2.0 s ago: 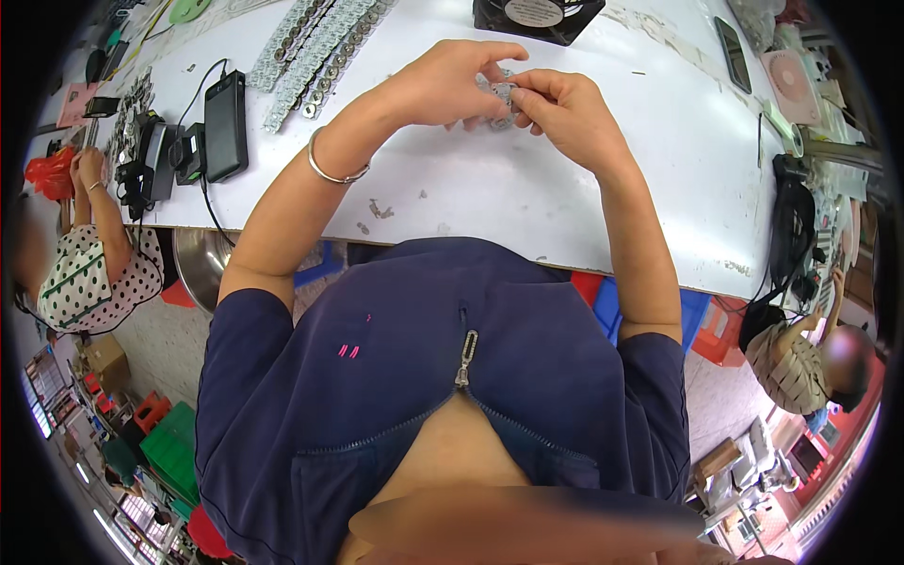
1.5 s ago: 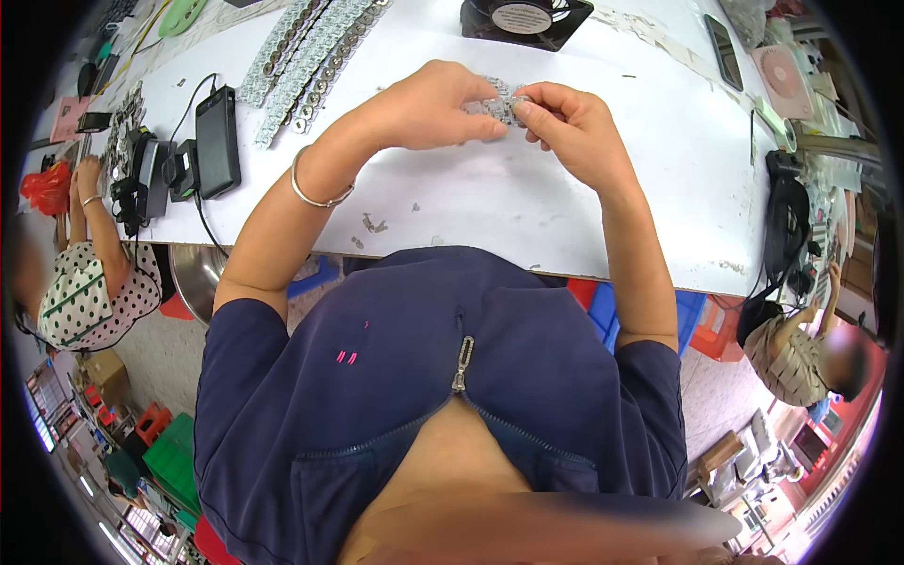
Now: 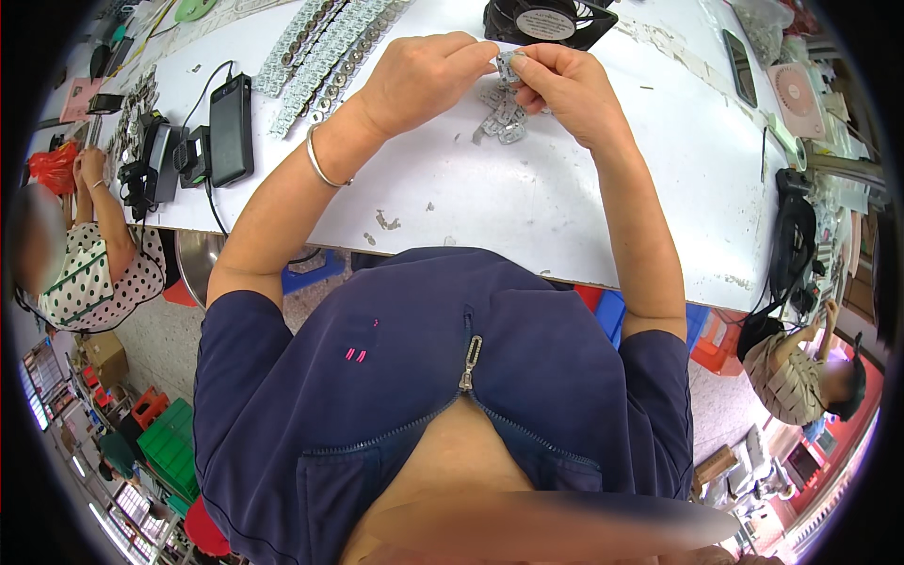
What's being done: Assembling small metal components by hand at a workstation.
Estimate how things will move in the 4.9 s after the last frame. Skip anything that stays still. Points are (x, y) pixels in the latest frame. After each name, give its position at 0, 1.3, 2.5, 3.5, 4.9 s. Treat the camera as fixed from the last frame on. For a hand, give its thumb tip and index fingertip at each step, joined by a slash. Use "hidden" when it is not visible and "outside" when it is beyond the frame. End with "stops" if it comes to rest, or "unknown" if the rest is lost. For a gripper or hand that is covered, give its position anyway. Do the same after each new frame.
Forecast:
left hand: (486, 68)/(491, 53) (494, 70)/(492, 52) (508, 102)/(500, 90) (491, 76)/(500, 54) (507, 100)/(520, 69)
right hand: (512, 58)/(505, 62) (517, 59)/(510, 62) (522, 88)/(513, 96) (522, 67)/(514, 71) (520, 99)/(514, 96)

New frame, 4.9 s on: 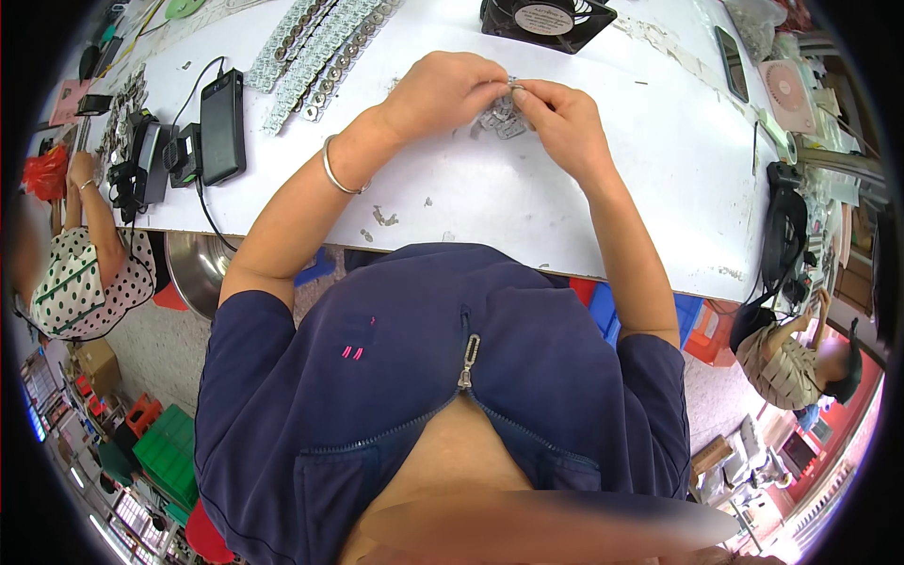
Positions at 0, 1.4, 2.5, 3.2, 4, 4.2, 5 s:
silver coin battery: hidden hidden hidden hidden (568, 95) (537, 86) (518, 82)
left hand: (504, 95)/(517, 65) (518, 88)/(487, 114) (496, 73)/(509, 51) (492, 52)/(494, 23) (496, 93)/(521, 78) (484, 91)/(535, 48) (502, 103)/(551, 36)
right hand: (517, 95)/(510, 91) (524, 82)/(513, 89) (522, 61)/(517, 73) (516, 33)/(510, 37) (572, 99)/(564, 94) (539, 89)/(525, 82) (521, 83)/(505, 76)

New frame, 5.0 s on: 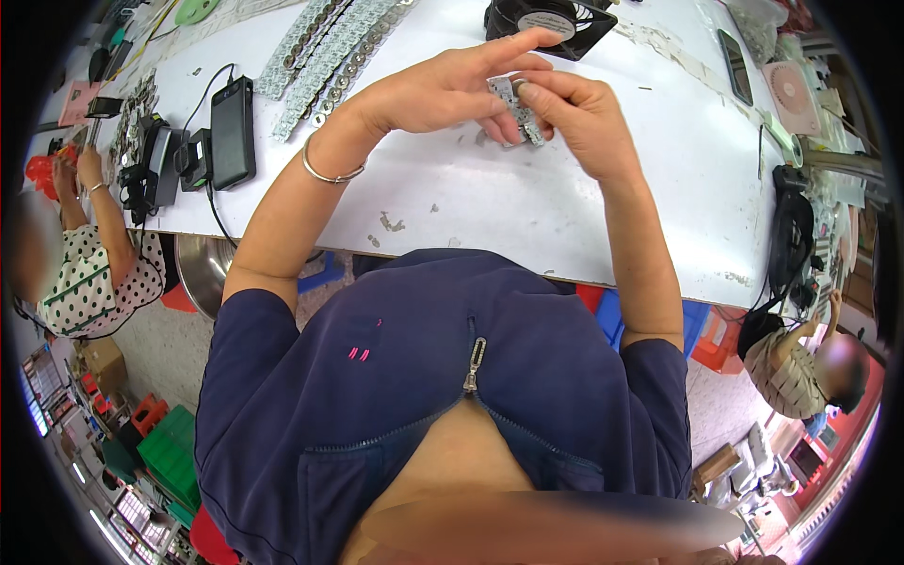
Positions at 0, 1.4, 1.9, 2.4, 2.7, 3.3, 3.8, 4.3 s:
silver coin battery: (520, 88) hidden hidden hidden (630, 160) stops
small silver-white circuit board: (501, 92) (504, 57) (519, 47) (572, 115) stops
left hand: (505, 109)/(552, 41) (487, 55)/(497, 38) (505, 64)/(506, 45) (485, 132)/(479, 129) (470, 132)/(460, 129) (460, 120)/(458, 111) (461, 113)/(463, 106) (474, 117)/(476, 108)
right hand: (524, 89)/(508, 82) (516, 54)/(510, 60) (530, 44)/(517, 48) (581, 134)/(577, 137) (620, 161)/(626, 170) (765, 114)/(765, 137) (769, 116)/(771, 149) (766, 108)/(764, 114)

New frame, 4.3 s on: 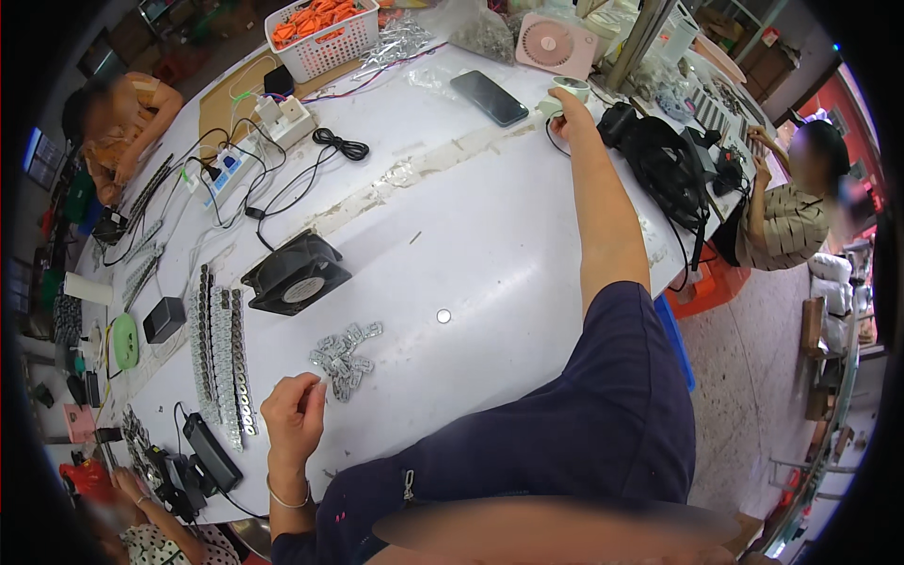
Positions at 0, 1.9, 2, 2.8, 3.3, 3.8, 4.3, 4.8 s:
pale green handheld fan: (565, 97) (568, 144) (570, 154) (554, 257) (552, 248) (550, 241) (541, 255) (557, 255)
left hand: (319, 386)/(314, 382) (388, 378)/(386, 370) (400, 381)/(398, 373) (441, 391)/(441, 386) (436, 387)/(435, 380) unknown
right hand: (547, 91)/(552, 95) (553, 167)/(552, 155) (551, 180)/(549, 168) (581, 255)/(518, 226) (552, 236)/(529, 219) (544, 238)/(524, 231) (531, 253)/(515, 239) (539, 255)/(523, 239)

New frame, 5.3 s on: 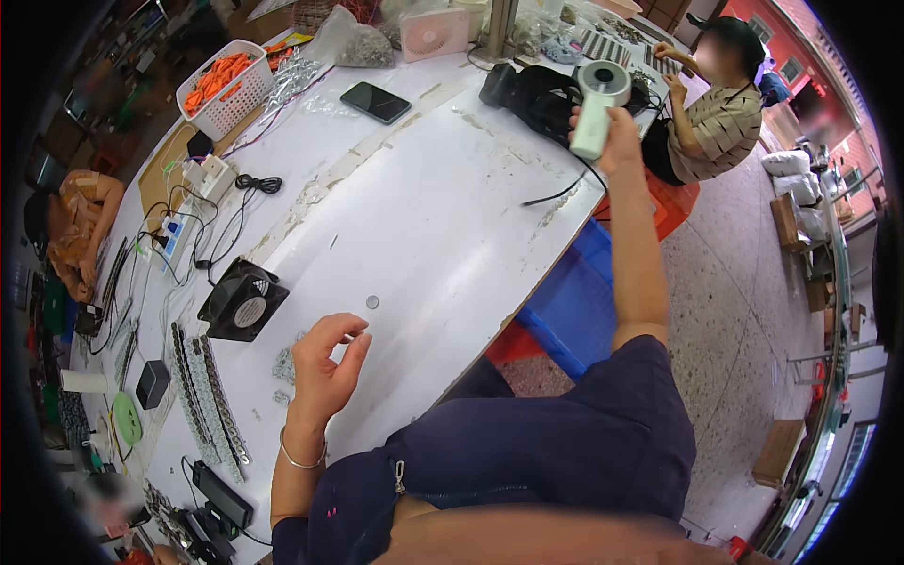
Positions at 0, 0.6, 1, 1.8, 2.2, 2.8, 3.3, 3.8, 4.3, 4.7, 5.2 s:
pale green handheld fan: (597, 105) (718, 59) (707, 59) (688, 54) (533, 66) (556, 34) (581, 27) (565, 31) (553, 28) (447, 57) (454, 69)
left hand: (363, 337)/(360, 327) (360, 340)/(359, 333) (369, 320)/(368, 314) (375, 309)/(375, 302) (382, 315)/(381, 307) (372, 316)/(372, 307) (382, 298)/(380, 291) (380, 292)/(380, 287) (378, 293)/(377, 286) (384, 294)/(383, 286) (366, 294)/(363, 285)
right hand: (605, 107)/(582, 100) (710, 82)/(731, 78) (693, 80)/(719, 76) (675, 67)/(684, 65) (544, 88)/(521, 73) (563, 32)/(541, 35) (588, 23)/(568, 24) (569, 21)/(550, 26) (564, 17)/(540, 24) (434, 43)/(430, 53) (428, 66)/(441, 71)

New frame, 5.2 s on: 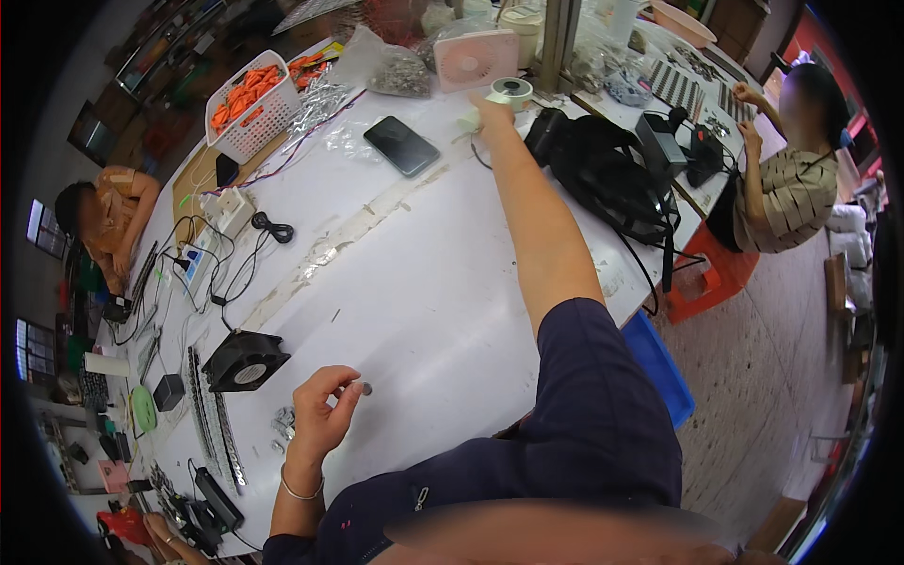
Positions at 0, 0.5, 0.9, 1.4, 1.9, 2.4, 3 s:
pale green handheld fan: (499, 100) (491, 102) (478, 116) (478, 116) (478, 116) (496, 99) (403, 165)
left hand: (357, 385)/(355, 376) (360, 396)/(359, 387) (287, 411)/(285, 403) (314, 445)/(284, 417) (299, 450)/(279, 429) (278, 447)/(267, 433) (291, 441)/(283, 429)
right hand: (469, 95)/(485, 100) (480, 103)/(481, 104) (441, 305)/(435, 300) (378, 378)/(372, 361) (456, 144)/(485, 130) (472, 111)/(509, 108) (414, 213)/(423, 172)

